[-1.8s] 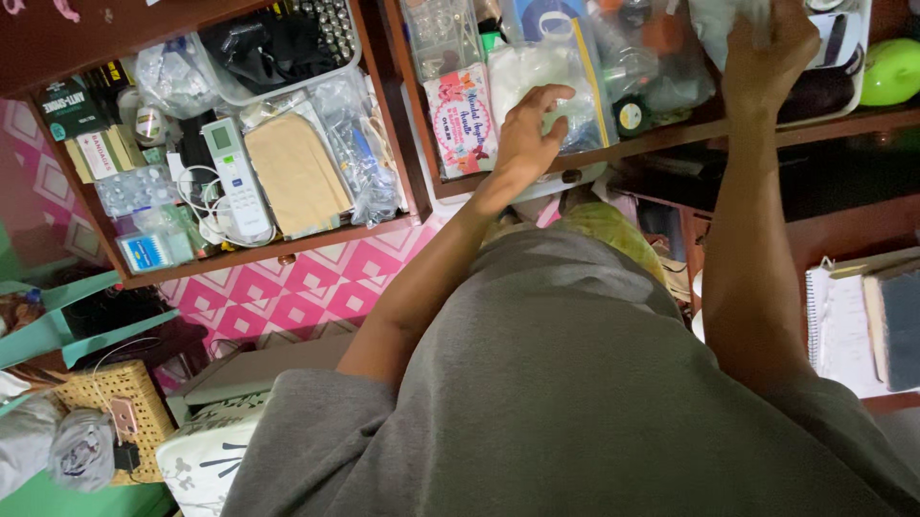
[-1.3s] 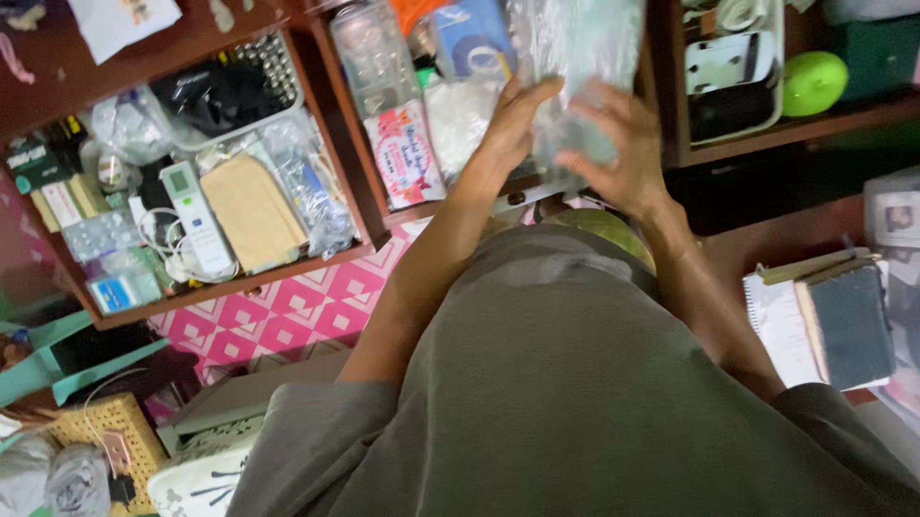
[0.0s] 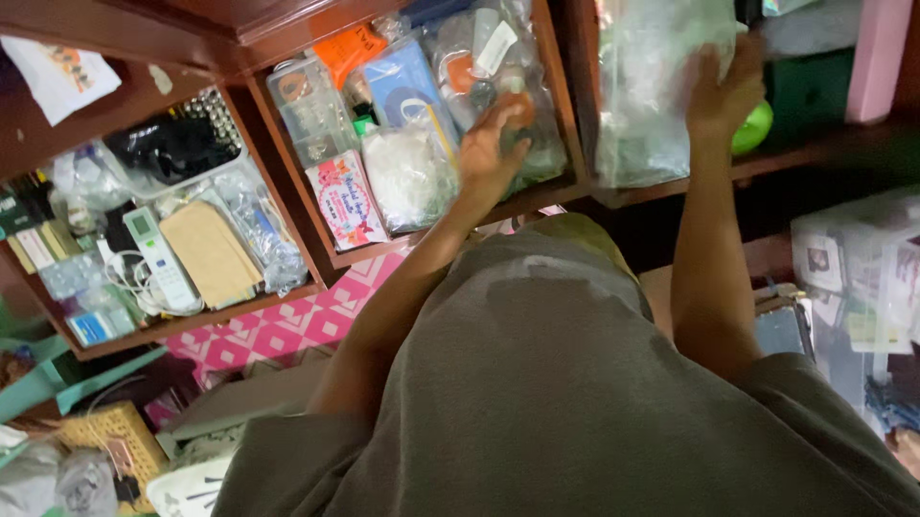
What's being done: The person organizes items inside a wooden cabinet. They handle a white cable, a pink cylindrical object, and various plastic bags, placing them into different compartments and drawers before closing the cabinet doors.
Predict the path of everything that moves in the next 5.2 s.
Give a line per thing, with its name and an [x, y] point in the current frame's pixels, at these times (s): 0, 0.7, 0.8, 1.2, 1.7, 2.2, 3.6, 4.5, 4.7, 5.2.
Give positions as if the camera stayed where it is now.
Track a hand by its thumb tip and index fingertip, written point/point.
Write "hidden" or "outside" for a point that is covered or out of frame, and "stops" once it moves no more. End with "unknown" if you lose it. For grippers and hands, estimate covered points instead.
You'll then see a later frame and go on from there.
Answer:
yellow-strip zip bag of white cotton: [410, 172] [410, 172] [410, 172] [410, 172] [429, 173] [409, 181] [678, 110] [580, 183] stops
pink floral printed packet: [346, 200] [346, 200] [346, 200] [346, 200] [346, 200] [346, 200] [346, 200] [346, 200] [351, 201] [298, 219]
left hand: [527, 140]/[518, 102] [493, 147]/[490, 140] [494, 150]/[491, 141] [427, 186]/[403, 164] [429, 206]/[391, 182] [418, 194]/[399, 171] [518, 155]/[516, 129] [382, 224]/[319, 200] [367, 225]/[299, 206] [305, 234]/[298, 229]
right hand: [715, 50]/[726, 40] [557, 118]/[554, 104] [551, 122]/[550, 107] [480, 184]/[478, 167] [456, 186]/[460, 176] [467, 153]/[473, 121] [714, 59]/[705, 57] [390, 148]/[374, 138] [384, 149]/[371, 141] [381, 151]/[380, 148]

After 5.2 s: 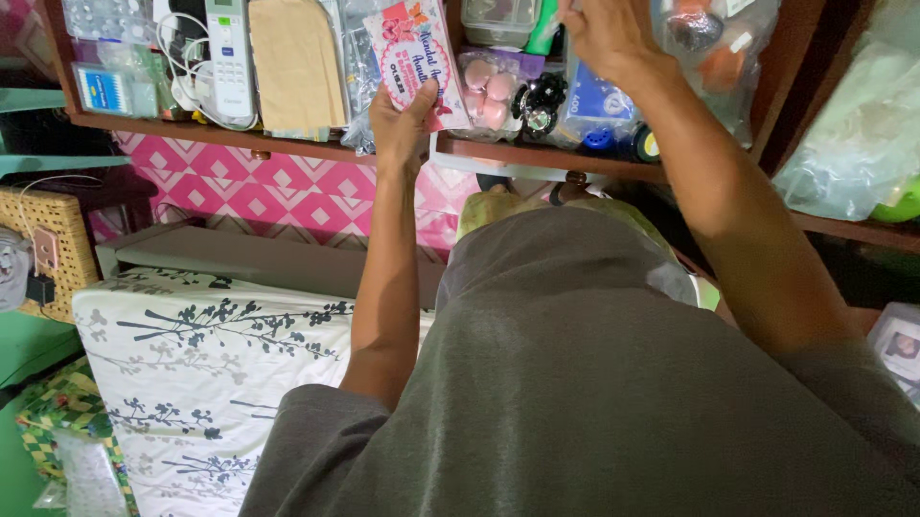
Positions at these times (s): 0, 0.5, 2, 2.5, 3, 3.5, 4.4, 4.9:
large clear plastic zip bag: [877, 72] [877, 72] [877, 72] [877, 72] [877, 72] [898, 138] [781, 95] [765, 5]
yellow-strip zip bag of white cotton: [855, 129] [855, 129] outside outside [665, 43] [654, 38] stops
pink floral printed packet: [417, 65] [437, 66] [807, 106] [834, 119] [774, 94] [731, 94] [696, 101] [727, 97]
left hand: [431, 82]/[422, 74] [446, 86]/[432, 64] [830, 160]/[826, 127] [839, 183]/[846, 139] [790, 162]/[787, 136] [761, 151]/[750, 122] [723, 153]/[711, 126] [741, 129]/[738, 117]
right hand: [566, 17]/[568, 12] [510, 146]/[518, 149] outside outside [766, 72]/[789, 34] outside [824, 53]/outside outside

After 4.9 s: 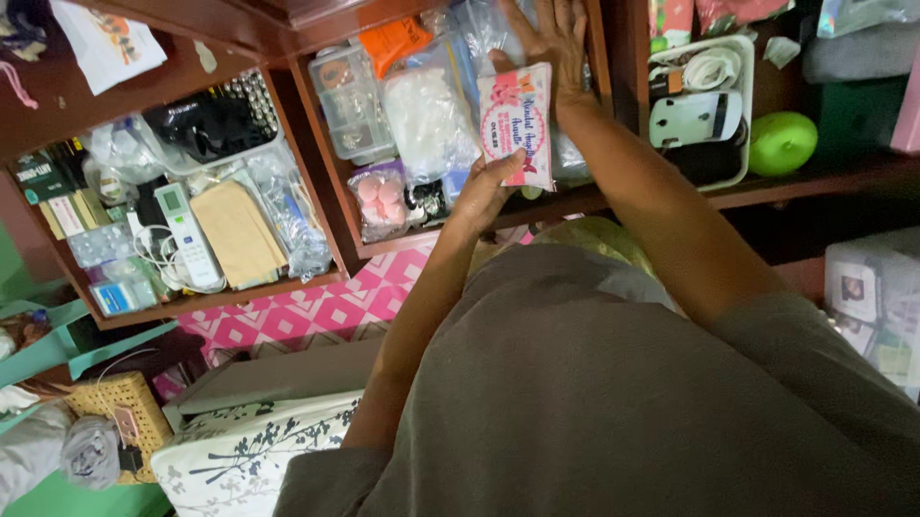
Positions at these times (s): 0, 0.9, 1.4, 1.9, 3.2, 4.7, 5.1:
large clear plastic zip bag: [510, 50] [562, 70] stops
pink floral printed packet: [517, 126] [518, 112] [845, 105] outside [755, 119] [687, 108] [682, 110]
left hand: [517, 157]/[520, 144] [532, 148]/[532, 135] [729, 80]/[759, 66] [758, 34]/[751, 36] [828, 61]/[812, 53] [676, 74]/[693, 65] [673, 70]/[690, 59]
right hand: [487, 53]/outside [560, 122]/[560, 96] [837, 120]/[833, 113] outside/[916, 164] [759, 146]/[758, 144] [698, 145]/[703, 135] [698, 147]/[703, 142]

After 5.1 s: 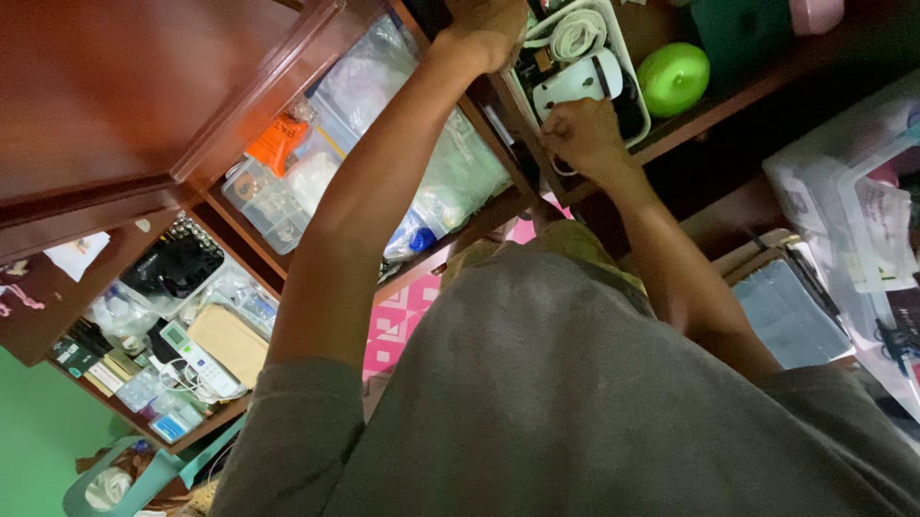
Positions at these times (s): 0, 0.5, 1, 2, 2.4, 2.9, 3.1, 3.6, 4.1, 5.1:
pink floral printed packet: [520, 108] [532, 98] [545, 87] [530, 83] [517, 82] [515, 102] hidden hidden hidden hidden
wooden drawer with white basket and green ball: [658, 55] [658, 55] [658, 55] [658, 55] [658, 55] [658, 55] [658, 55] [658, 55] [709, 45] outside
left hand: [500, 74]/[511, 58] [507, 77]/[518, 60] [529, 56]/[537, 40] [523, 20]/[519, 18] [507, 36]/[510, 24] [506, 62]/[502, 52] [502, 62]/[501, 55] [506, 48]/[510, 44] [644, 181]/[667, 107] [679, 71]/[699, 6]
right hand: [545, 137]/[547, 131] [573, 133]/[568, 126] [584, 124]/[581, 120] [535, 97]/[537, 85] [527, 103]/[533, 103] [537, 125]/[544, 125] [535, 134]/[541, 126] [540, 143]/[539, 133] [735, 126]/[751, 107] [757, 6]/outside

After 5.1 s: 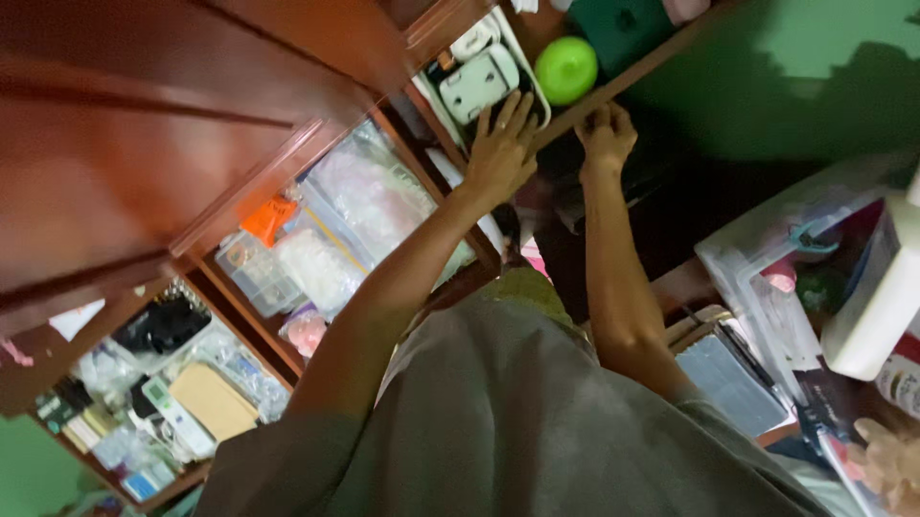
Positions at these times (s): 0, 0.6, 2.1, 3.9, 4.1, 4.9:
wooden drawer with white basket and green ball: [563, 55] [554, 47] [465, 1] hidden hidden hidden
wooden drawer with plastic bags and toiletries: [342, 241] [342, 241] [342, 241] [398, 220] [396, 221] [346, 159]
left hand: [532, 167]/[535, 118] [497, 162]/[440, 144] [421, 70]/[401, 65] unknown
right hand: [603, 110]/[598, 103] [596, 96]/[597, 82] outside [417, 282]/[424, 270] [406, 281]/[409, 279] [366, 208]/[370, 215]

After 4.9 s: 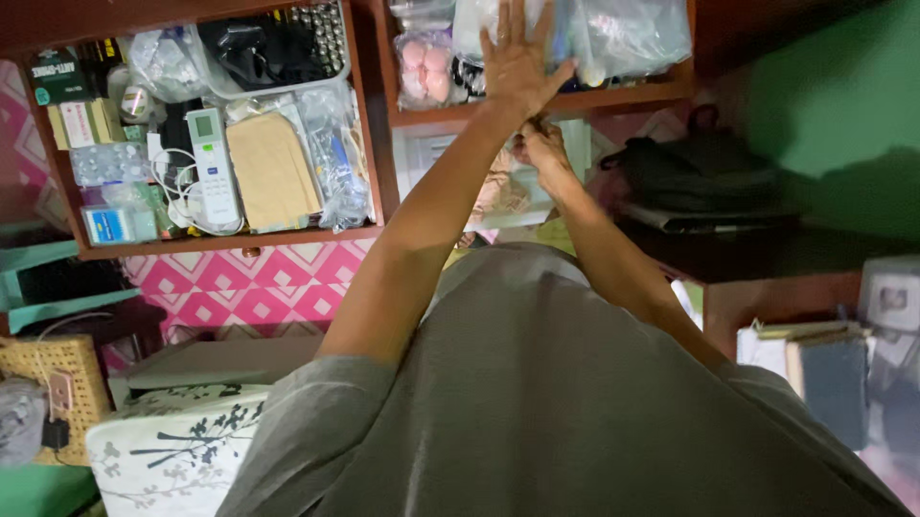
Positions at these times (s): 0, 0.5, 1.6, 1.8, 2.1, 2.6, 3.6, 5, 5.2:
yellow-strip zip bag of white cotton: [496, 26] [514, 16] outside [531, 11] [526, 14] [526, 14] hidden hidden hidden
wooden drawer with plastic bags and toiletries: [539, 50] [542, 24] [542, 24] [542, 24] [546, 30] [548, 41] [510, 28] hidden hidden
left hand: [573, 62]/outside [479, 58]/[503, 12] [548, 45]/[527, 4] [536, 54]/[510, 5] [475, 84]/[409, 91] [467, 87]/[437, 100] [448, 21]/[404, 6] [160, 226]/[109, 231] [154, 230]/[94, 224]
right hand: [522, 119]/[520, 129] [567, 91]/[563, 85] [581, 36]/outside [571, 47]/[588, 17] [538, 109]/[546, 98] [529, 104]/[532, 106] [519, 8]/[519, 18] [235, 257]/[236, 256] [263, 245]/[266, 247]

